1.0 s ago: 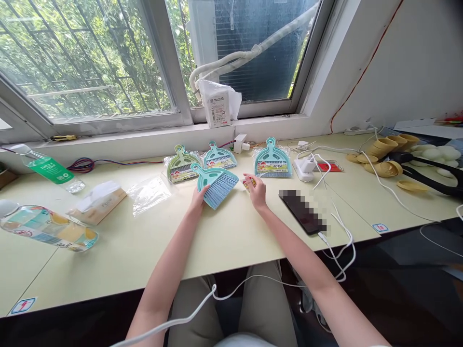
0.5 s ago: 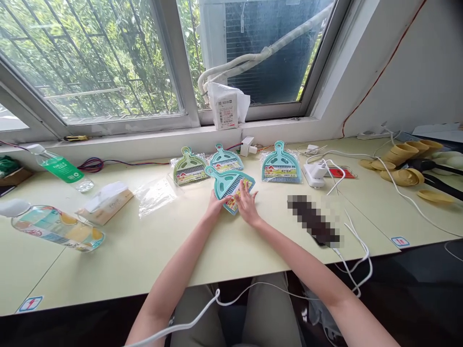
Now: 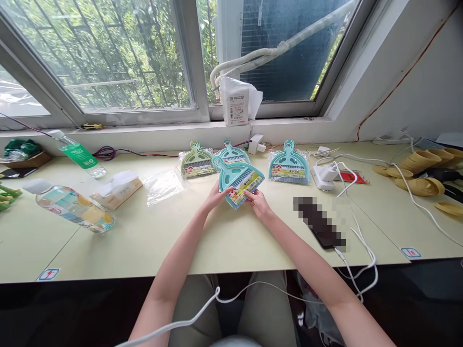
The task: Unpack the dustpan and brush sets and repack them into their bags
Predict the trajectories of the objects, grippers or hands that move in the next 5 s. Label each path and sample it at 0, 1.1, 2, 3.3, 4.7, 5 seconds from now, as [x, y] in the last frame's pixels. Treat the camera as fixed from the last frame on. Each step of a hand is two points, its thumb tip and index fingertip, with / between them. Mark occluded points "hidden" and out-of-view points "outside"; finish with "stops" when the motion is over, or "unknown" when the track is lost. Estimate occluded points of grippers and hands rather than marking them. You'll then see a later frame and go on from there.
teal dustpan and brush set: [239, 181] [246, 175] [238, 186] [242, 179] [245, 184] [242, 187]
colorful paper label: [244, 188] [254, 182] [246, 190] [249, 185] [254, 187] [252, 189]
clear plastic bag: [163, 185] [198, 164] [217, 172] [207, 166] [198, 166] [200, 166]
left hand: [229, 184]/[228, 177] [200, 181]/[203, 172] [215, 188]/[224, 177] [214, 176]/[202, 171] [202, 176]/[201, 167] [203, 176]/[202, 167]
right hand: [243, 190]/[244, 188] [253, 185]/[252, 181] [245, 192]/[244, 189] [247, 188]/[248, 185] [254, 190]/[252, 186] [252, 193]/[250, 189]

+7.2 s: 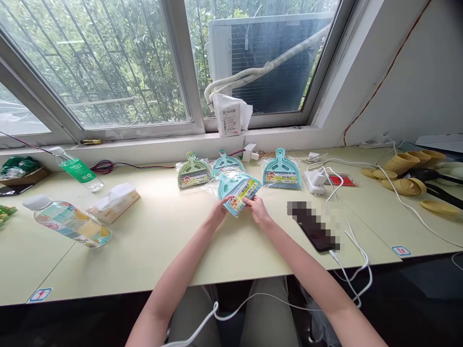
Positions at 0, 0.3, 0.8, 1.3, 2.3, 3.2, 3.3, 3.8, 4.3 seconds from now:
teal dustpan and brush set: [238, 191] [238, 189] [238, 189] [239, 189] [238, 187] [229, 183] [222, 183] [232, 189] [240, 185]
colorful paper label: [243, 196] [243, 196] [243, 199] [243, 199] [242, 194] [232, 188] [225, 187] [235, 196] [241, 193]
clear plastic bag: [231, 184] [232, 184] [236, 185] [238, 186] [237, 186] [229, 184] [222, 183] [232, 190] [240, 186]
left hand: [231, 195]/[232, 191] [236, 198]/[232, 191] [236, 202]/[229, 187] [235, 203]/[228, 186] [236, 203]/[232, 188] [223, 196]/[221, 188] [218, 195]/[216, 187] [227, 203]/[227, 200] [233, 200]/[229, 191]
right hand: [241, 197]/[242, 195] [242, 198]/[243, 195] [254, 191]/[255, 190] [254, 191]/[255, 190] [245, 195]/[247, 191] [247, 195]/[246, 191] [248, 196]/[247, 187] [250, 192]/[249, 189] [252, 193]/[254, 184]

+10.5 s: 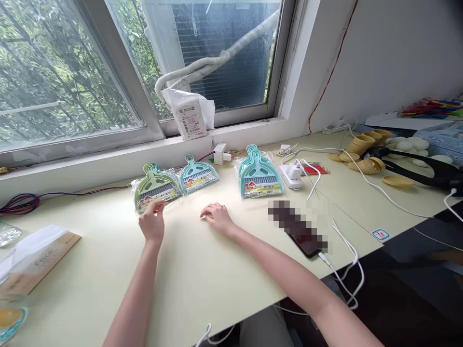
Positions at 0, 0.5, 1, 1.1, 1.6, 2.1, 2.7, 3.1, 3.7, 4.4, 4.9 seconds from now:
light green dustpan: [156, 190] [159, 196] [177, 221] [179, 219] [180, 207] [181, 204] [192, 215] [195, 211] [176, 216] [200, 246] [175, 228]
green brush with gray bristles: [157, 190] [160, 196] [177, 220] [179, 218] [180, 206] [181, 203] [191, 214] [194, 210] [177, 217] [201, 240] [226, 229]
colorful paper label: [159, 198] [163, 204] [180, 231] [183, 230] [182, 221] [182, 220] [190, 228] [188, 232] [204, 235] outside outside
clear plastic bag: [156, 191] [159, 198] [178, 223] [180, 222] [181, 210] [182, 208] [164, 210] [106, 236] stops
left hand: [166, 205]/[166, 200] [168, 217]/[168, 210] [162, 228]/[138, 225] [164, 226]/[146, 223] [173, 221]/[170, 215] [169, 219]/[170, 211] [138, 222]/[148, 213] [154, 216]/[164, 212] [153, 216]/[164, 211] [188, 226]/[194, 233] [152, 221]/[158, 224]
right hand: [208, 215]/[201, 219] [208, 214]/[201, 213] [203, 216]/[201, 210] [206, 215]/[202, 208] [211, 210]/[207, 202] [200, 214]/[201, 212] [205, 213]/[210, 203] [209, 211]/[212, 202] [220, 212]/[216, 210] [204, 213]/[207, 224] [225, 205]/[229, 212]

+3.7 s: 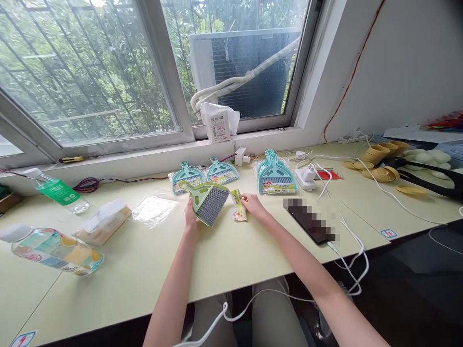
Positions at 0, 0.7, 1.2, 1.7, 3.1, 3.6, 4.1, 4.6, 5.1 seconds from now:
light green dustpan: [207, 200] [229, 219] [206, 210] [205, 214] [232, 227] [231, 227] [215, 200] [217, 200] [223, 203]
green brush with gray bristles: [208, 201] [229, 217] [246, 215] [243, 210] [232, 224] [231, 224] [215, 200] [218, 200] [223, 201]
colorful paper label: [238, 205] [266, 232] [266, 232] [266, 232] [266, 232] [266, 232] [266, 232] [245, 231] [236, 210]
left hand: [191, 197]/[197, 196] [221, 204]/[224, 211] [190, 202]/[193, 205] [193, 210]/[192, 206] [226, 211]/[230, 211] [225, 210]/[227, 211] [205, 203]/[206, 199] [211, 205]/[209, 198] [222, 214]/[217, 199]
right hand: [241, 201]/[237, 200] [232, 197]/[233, 207] [246, 196]/[248, 203] [248, 197]/[249, 198] [230, 207]/[229, 206] [229, 207]/[229, 206] [249, 212]/[244, 202] [240, 217]/[240, 215] [237, 201]/[237, 199]

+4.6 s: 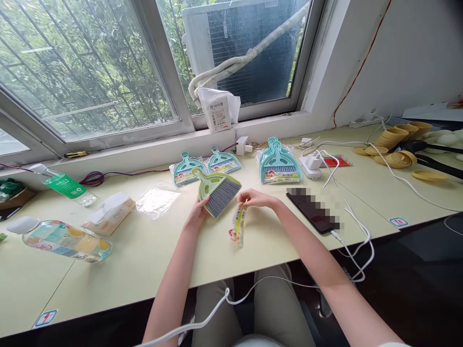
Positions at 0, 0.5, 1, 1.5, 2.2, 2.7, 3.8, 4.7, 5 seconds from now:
light green dustpan: [217, 191] [223, 194] [221, 191] [225, 188] [228, 188] [236, 182] [227, 193] [228, 186] [229, 185]
green brush with gray bristles: [218, 191] [223, 192] [221, 189] [224, 186] [227, 186] [235, 180] [226, 192] [227, 185] [228, 184]
colorful paper label: [238, 223] [230, 201] [229, 197] [227, 195] [226, 195] [233, 190] [216, 202] [216, 197] [220, 197]
clear plastic bag: [158, 201] [158, 201] [158, 201] [158, 201] [160, 183] [191, 190] [204, 185] [220, 177] [223, 178]
left hand: [210, 196]/[209, 189] [221, 204]/[216, 190] [219, 203]/[214, 191] [213, 197]/[211, 187] [168, 200]/[174, 200] [199, 199]/[195, 192] [207, 196]/[210, 192] [212, 194]/[219, 191] [223, 201]/[225, 195]
right hand: [240, 208]/[240, 205] [238, 191]/[238, 190] [241, 184]/[245, 181] [232, 191]/[235, 188] [235, 190]/[238, 187] [242, 185]/[246, 183] [233, 194]/[235, 190] stops

